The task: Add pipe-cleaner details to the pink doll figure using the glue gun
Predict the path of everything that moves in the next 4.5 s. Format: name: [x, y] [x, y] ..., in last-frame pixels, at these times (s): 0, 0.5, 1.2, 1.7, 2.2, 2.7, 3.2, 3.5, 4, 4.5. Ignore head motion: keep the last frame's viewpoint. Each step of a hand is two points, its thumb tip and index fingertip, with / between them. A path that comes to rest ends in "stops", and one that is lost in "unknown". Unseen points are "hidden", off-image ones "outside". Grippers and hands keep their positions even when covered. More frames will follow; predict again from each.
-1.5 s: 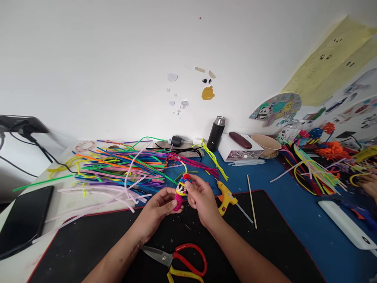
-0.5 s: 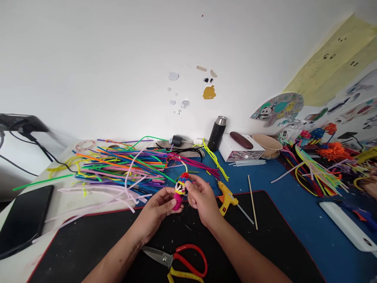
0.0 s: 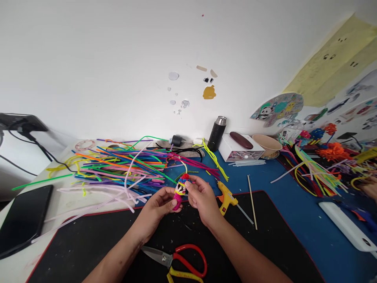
pink pipe-cleaner doll with yellow face: [180, 193] [179, 192] [170, 181] [168, 180] [170, 182] [173, 183] [174, 182] [174, 181] [168, 176] [171, 179]
left hand: [179, 200]/[179, 195] [178, 198]/[179, 194] [169, 189]/[170, 186] [167, 188]/[168, 185] [170, 189]/[170, 186] [172, 191]/[171, 186] [175, 194]/[171, 189] [172, 192]/[169, 187] [167, 187]/[164, 185] [171, 187]/[166, 185]
right hand: [185, 181]/[184, 180] [185, 179]/[184, 181] [185, 176]/[180, 178] [180, 183]/[178, 191] [179, 187]/[176, 190] [175, 194]/[173, 193] [175, 194]/[174, 193] [177, 193]/[175, 191] [187, 184]/[183, 184] [185, 185]/[181, 186]

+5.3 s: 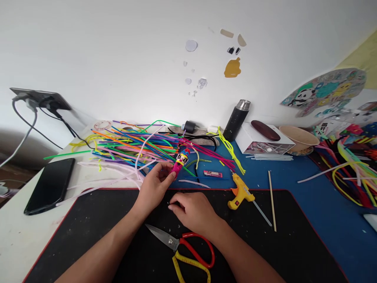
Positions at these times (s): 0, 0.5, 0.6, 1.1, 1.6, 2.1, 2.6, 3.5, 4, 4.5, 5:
pink pipe-cleaner doll with yellow face: [181, 162] [182, 171] [182, 171] [180, 173] [180, 172] [181, 172] [181, 172] [180, 172] [180, 173] [179, 170] [179, 170]
left hand: [179, 171]/[174, 168] [179, 179]/[179, 175] [179, 180]/[179, 177] [178, 183]/[178, 173] [181, 183]/[177, 183] [181, 183]/[177, 183] [179, 185]/[178, 185] [180, 184]/[178, 186] [175, 172]/[174, 173] [175, 174]/[176, 175] [185, 190]/[189, 190]
right hand: [171, 206]/[170, 205] [167, 213]/[170, 213] [168, 212]/[170, 212] [168, 212]/[172, 213] [169, 212]/[173, 213] [186, 186]/[182, 187] [186, 187]/[183, 181] [184, 189]/[182, 184] [189, 181]/[186, 181] [200, 179]/[198, 175] [202, 181]/[201, 182]

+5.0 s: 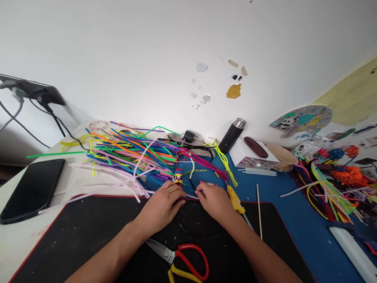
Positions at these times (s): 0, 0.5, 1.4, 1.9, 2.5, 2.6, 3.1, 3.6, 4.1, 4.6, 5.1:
short black pipe cleaner: [192, 185] [198, 188] [198, 188] [198, 162] [192, 147] [192, 147] hidden hidden hidden hidden hidden
left hand: [183, 200]/[187, 200] [183, 200]/[187, 201] [183, 199]/[187, 201] [183, 199]/[187, 201] [183, 200]/[188, 202] [183, 201]/[188, 202] [183, 198]/[187, 200] [179, 191]/[181, 193] stops
right hand: [198, 191]/[197, 192] [202, 179]/[201, 182] [201, 189]/[198, 189] [201, 163]/[199, 165] [198, 148]/[195, 148] [198, 148]/[195, 147] [201, 165]/[198, 167] [187, 201]/[183, 194] [183, 205]/[179, 196] [184, 204]/[179, 197] [184, 205]/[179, 199]

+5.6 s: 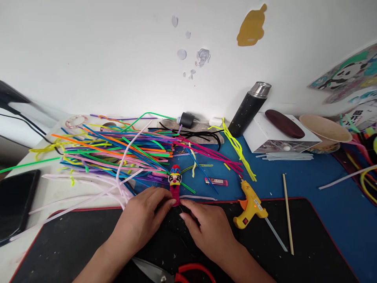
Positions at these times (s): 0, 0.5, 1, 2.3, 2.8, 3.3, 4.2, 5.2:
pink pipe-cleaner doll with yellow face: [175, 183] [175, 181] [170, 171] [181, 184] [171, 178] [169, 179] [178, 182] [172, 178]
left hand: [174, 200]/[172, 202] [176, 199]/[168, 202] [167, 189]/[167, 192] [179, 208]/[177, 201] [173, 201]/[171, 193] [176, 202]/[169, 195] [181, 204]/[173, 198] [178, 200]/[171, 195]
right hand: [184, 215]/[179, 202] [183, 210]/[177, 197] [187, 210]/[179, 199] [182, 207]/[176, 196] [174, 199]/[172, 186] [188, 190]/[184, 179] [194, 197]/[190, 172] [196, 197]/[191, 169]

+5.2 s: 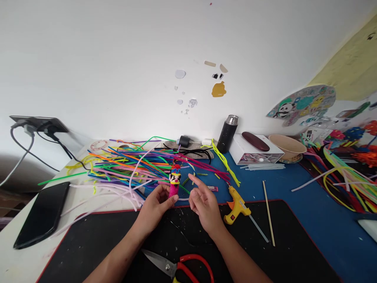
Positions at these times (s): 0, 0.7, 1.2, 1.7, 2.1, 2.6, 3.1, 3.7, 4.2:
pink pipe-cleaner doll with yellow face: [174, 182] [178, 184] [177, 183] [180, 186] [181, 185] [177, 182] stops
left hand: [179, 195]/[173, 195] [180, 197]/[175, 197] [180, 197]/[175, 196] [178, 202]/[175, 199] [178, 204]/[176, 199] [179, 195]/[174, 194] stops
right hand: [191, 188]/[188, 174] [190, 189]/[185, 175] [187, 199]/[182, 177] [180, 206]/[176, 179] [176, 209]/[173, 180] [192, 191]/[188, 174] [188, 192]/[184, 176] stops

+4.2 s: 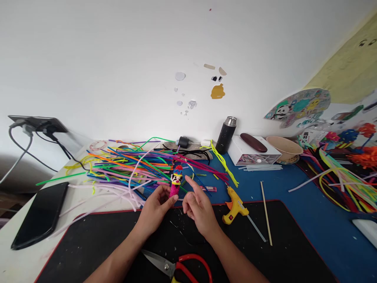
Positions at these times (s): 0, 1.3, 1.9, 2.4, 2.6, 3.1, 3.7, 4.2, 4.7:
pink pipe-cleaner doll with yellow face: [176, 182] [173, 180] [173, 180] [173, 180] [173, 179] [174, 179] [173, 180] [176, 184] [175, 190]
left hand: [178, 195]/[173, 194] [176, 192]/[173, 192] [176, 192]/[173, 192] [176, 192]/[173, 192] [176, 192]/[173, 193] [176, 192]/[173, 192] [176, 193]/[173, 193] [179, 198]/[178, 197] [177, 200]/[177, 207]
right hand: [188, 191]/[184, 176] [182, 195]/[178, 181] [181, 196]/[177, 182] [182, 196]/[177, 182] [182, 195]/[177, 181] [182, 196]/[177, 182] [178, 196]/[173, 191] [177, 193]/[177, 194] [176, 195]/[176, 199]

